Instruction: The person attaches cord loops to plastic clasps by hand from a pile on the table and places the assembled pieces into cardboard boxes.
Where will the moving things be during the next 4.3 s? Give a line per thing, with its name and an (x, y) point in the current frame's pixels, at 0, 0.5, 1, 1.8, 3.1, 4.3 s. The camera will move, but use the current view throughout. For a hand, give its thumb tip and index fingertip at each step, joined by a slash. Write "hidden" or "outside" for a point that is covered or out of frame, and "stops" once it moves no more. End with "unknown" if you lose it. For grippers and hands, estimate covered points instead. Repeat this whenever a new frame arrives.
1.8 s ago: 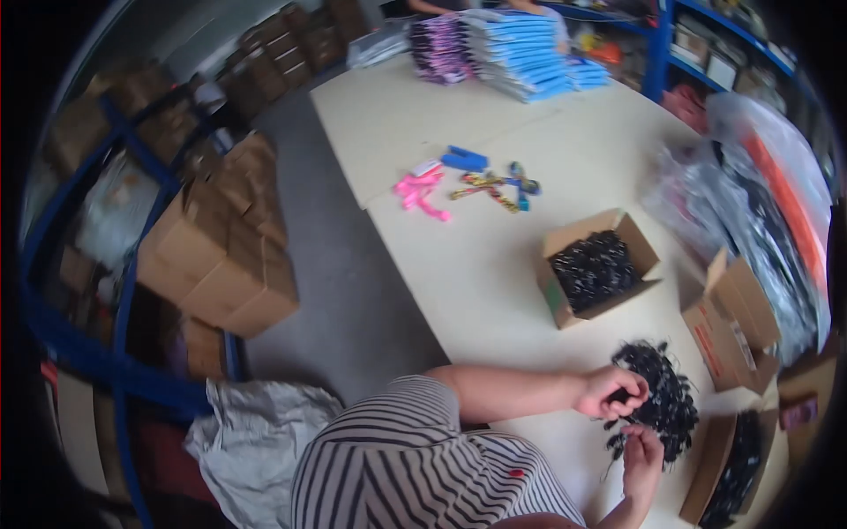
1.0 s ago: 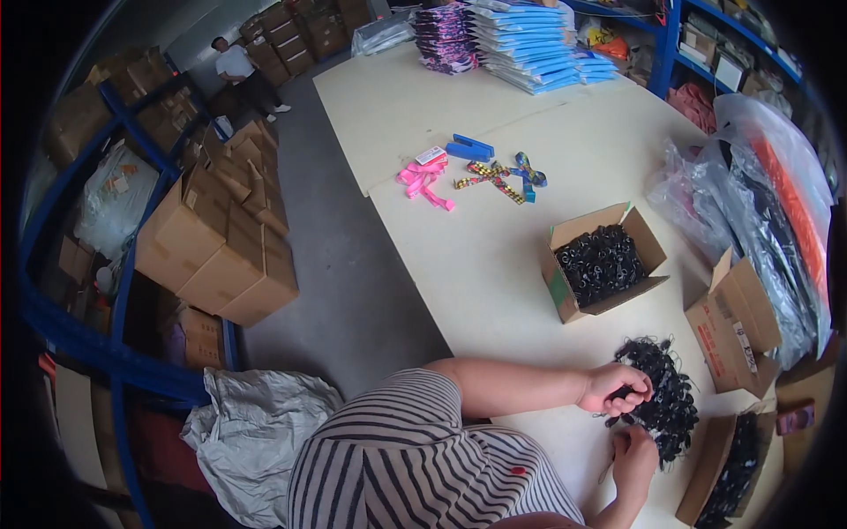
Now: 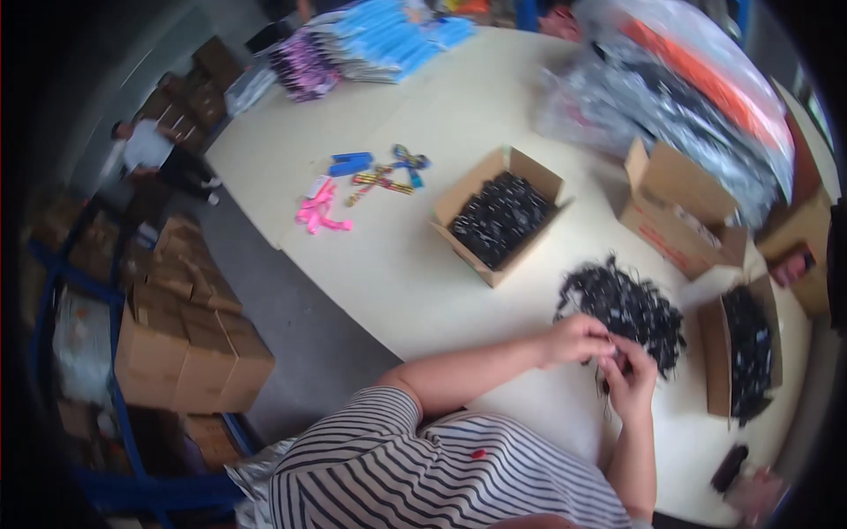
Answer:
bunch of black cord loops: hidden (627, 363) (633, 363) hidden (648, 360) hidden
left hand: (609, 348)/(612, 351) (608, 327)/(614, 334) (604, 320)/(606, 331) (609, 338)/(606, 347) (600, 318)/(595, 332) (606, 355)/(599, 347)
right hand: (601, 361)/(611, 337) (609, 353)/(610, 348) (617, 350)/(613, 356) (612, 351)/(620, 342) (666, 344)/(655, 350) (621, 345)/(621, 351)

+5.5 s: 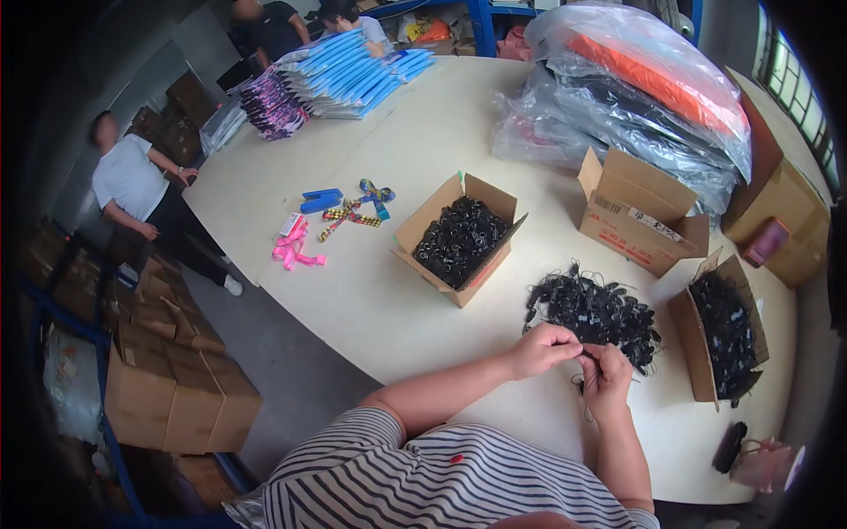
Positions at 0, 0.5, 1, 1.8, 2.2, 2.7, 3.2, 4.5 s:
bunch of black plastic clasps: hidden hidden (540, 323) (549, 329) (553, 332) (548, 330) (555, 343) (555, 337)
bunch of black cord loops: hidden hidden (631, 355) (626, 357) (621, 359) (622, 352) (617, 355) (614, 363)
left hand: (581, 347)/(577, 359) (575, 339)/(572, 351) (542, 303)/(549, 318) (569, 329)/(569, 320) (561, 334)/(563, 322) (571, 335)/(574, 323) (578, 357)/(578, 348) (570, 341)/(575, 342)
right hand: (581, 354)/(588, 350) (585, 359)/(592, 354) (644, 344)/(636, 343) (644, 326)/(627, 348) (634, 327)/(621, 351) (605, 337)/(594, 336) (598, 342)/(591, 339) (596, 348)/(601, 341)

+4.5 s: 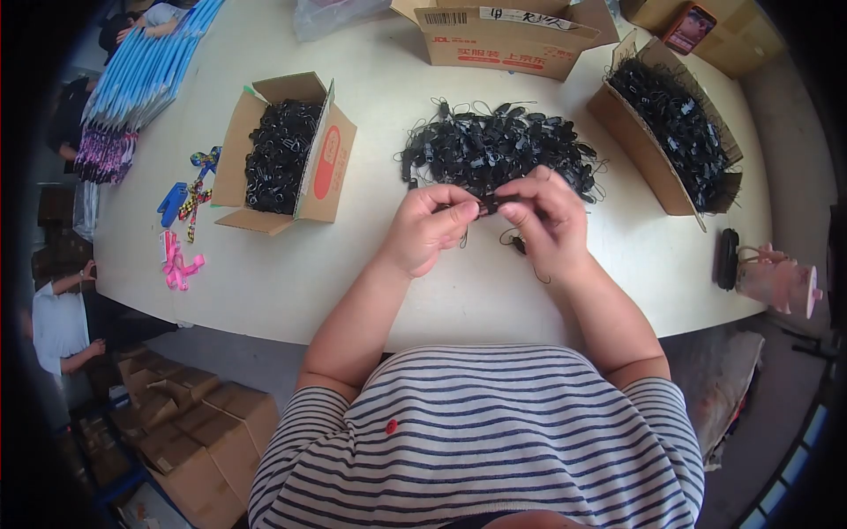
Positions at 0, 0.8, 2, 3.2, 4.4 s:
left hand: (467, 206)/(474, 204) (465, 187)/(465, 190) (465, 189)/(463, 175) (484, 205)/(486, 200) (476, 205)/(485, 209)
right hand: (504, 203)/(507, 192) (533, 163)/(519, 165) (504, 183)/(489, 191) (498, 188)/(487, 189) (507, 184)/(499, 187)

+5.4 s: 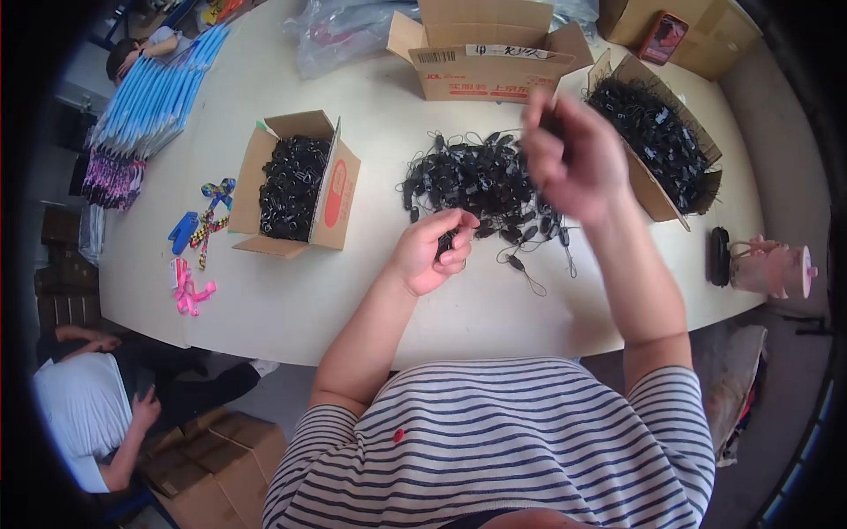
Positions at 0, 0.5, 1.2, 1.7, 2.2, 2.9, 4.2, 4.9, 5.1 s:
bunch of black plastic clasps: (446, 242) (446, 247) (434, 240) (241, 179) hidden hidden hidden hidden hidden
bunch of black cord loops: (553, 132) outside hidden hidden hidden hidden hidden hidden hidden
left hand: (454, 213)/(471, 222) (460, 220)/(476, 220) (433, 201)/(451, 217) (212, 150)/(239, 133) (212, 151)/(241, 135) (185, 161)/(177, 171) (254, 237)/(247, 175) (417, 248)/(423, 235) (431, 246)/(427, 234)
right hand: (564, 97)/(545, 110) outside (528, 215)/(525, 205) (521, 237)/(517, 235) (517, 237)/(513, 235) (513, 239)/(509, 237) (515, 230)/(510, 224) (509, 237)/(504, 231) (508, 240)/(501, 231)

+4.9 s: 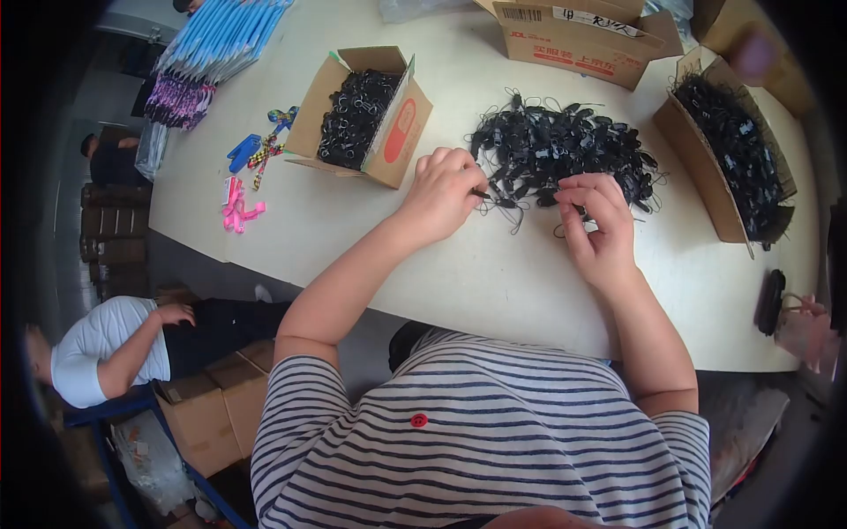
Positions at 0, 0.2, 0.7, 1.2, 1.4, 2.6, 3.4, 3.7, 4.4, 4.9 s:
black clasp with cord loop: (480, 194) (489, 188) (560, 201) (559, 213) (557, 211) hidden hidden hidden hidden hidden
left hand: (475, 201)/(483, 189) (488, 200)/(487, 187) (544, 200)/(553, 182) (541, 212)/(552, 212) (544, 213)/(551, 216) (515, 188)/(514, 177) (519, 183)/(513, 182) (528, 195)/(522, 191) (539, 204)/(533, 200) (528, 187)/(528, 176)
right hand: (571, 207)/(567, 198) (569, 210)/(564, 198) (556, 214)/(562, 188) (546, 219)/(551, 201) (546, 217)/(551, 203) (612, 190)/(602, 183) (566, 206)/(563, 171) (538, 210)/(539, 199) (542, 194)/(545, 192) (557, 186)/(557, 181)

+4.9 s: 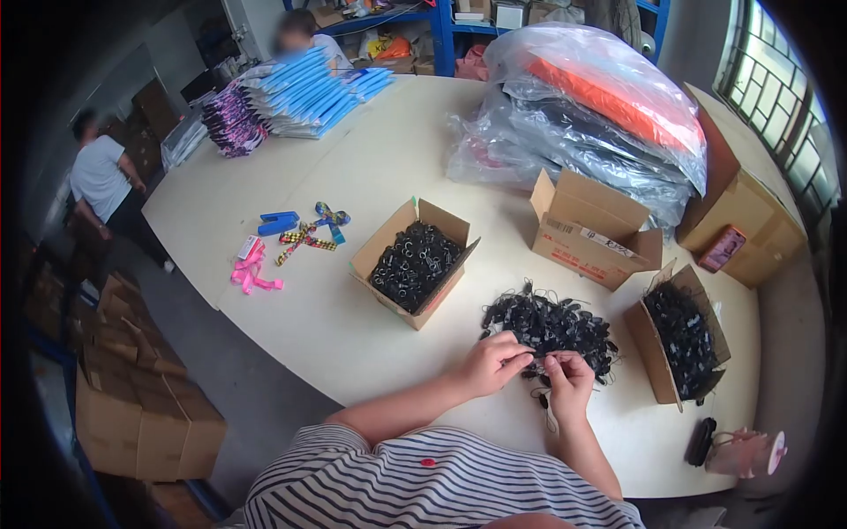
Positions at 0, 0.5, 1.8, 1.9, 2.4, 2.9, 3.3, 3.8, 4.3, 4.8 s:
black clasp with cord loop: hidden hidden (537, 378) (537, 377) (537, 371) (533, 374) (536, 373) (540, 364) (537, 366) (567, 354)
left hand: (529, 359)/(530, 351) (522, 345)/(524, 350) (529, 368)/(533, 371) (529, 370)/(532, 372) (525, 365)/(532, 364) (527, 366)/(535, 369) (527, 366)/(534, 367) (527, 357)/(531, 362) (529, 366)/(530, 367) (520, 353)/(527, 351)
right hand: (547, 361)/(549, 358) (575, 363)/(571, 347) (539, 378)/(545, 374) (538, 380)/(544, 377) (537, 377)/(542, 365) (543, 375)/(545, 372) (542, 375)/(545, 372) (540, 368)/(545, 358) (537, 372)/(544, 363) (569, 359)/(576, 352)

